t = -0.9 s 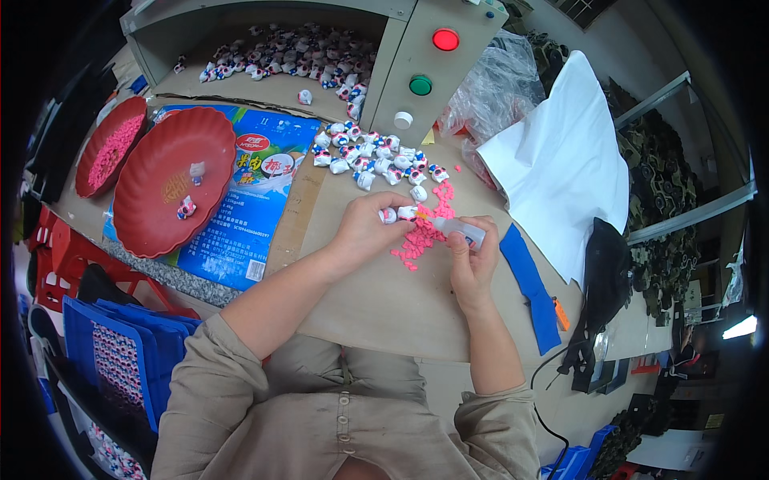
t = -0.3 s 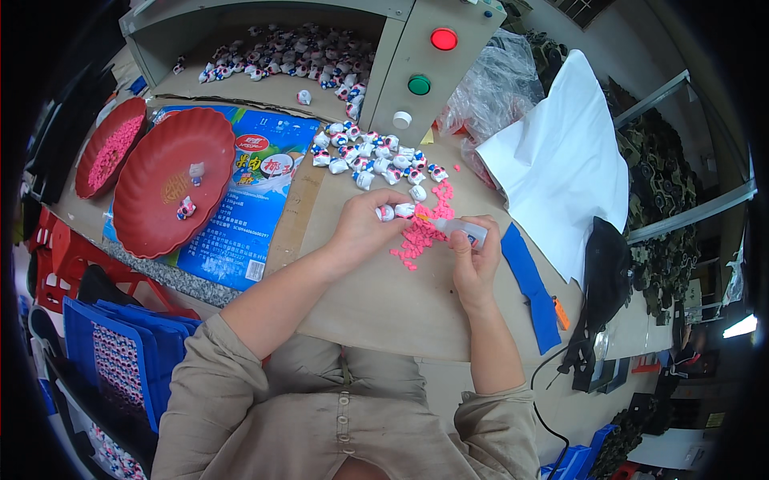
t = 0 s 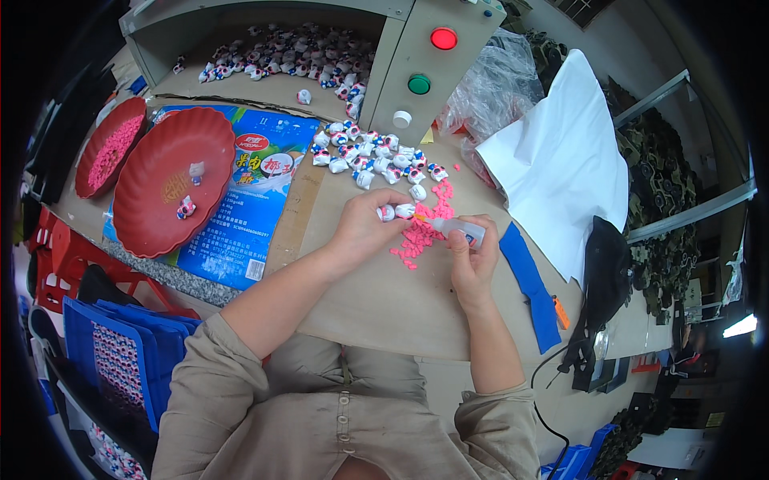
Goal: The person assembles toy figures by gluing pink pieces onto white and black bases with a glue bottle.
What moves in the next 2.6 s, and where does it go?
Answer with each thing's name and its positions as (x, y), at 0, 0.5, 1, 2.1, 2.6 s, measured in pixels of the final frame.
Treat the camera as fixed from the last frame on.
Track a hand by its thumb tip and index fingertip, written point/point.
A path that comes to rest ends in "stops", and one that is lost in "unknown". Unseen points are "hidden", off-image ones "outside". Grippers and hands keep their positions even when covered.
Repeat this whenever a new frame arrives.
small glue bottle with yellow nozzle: (460, 229) (471, 227) (453, 245) (476, 235) (456, 235)
bunch of white toy figures: (395, 211) (393, 202) (392, 203) (403, 216) (410, 229)
left hand: (409, 224)/(408, 207) (411, 217)/(410, 197) (412, 213)/(411, 194) (417, 230)/(422, 212) (420, 241)/(424, 220)
right hand: (456, 232)/(465, 222) (464, 227)/(469, 213) (436, 247)/(443, 237) (447, 236)/(451, 231) (429, 238)/(434, 234)

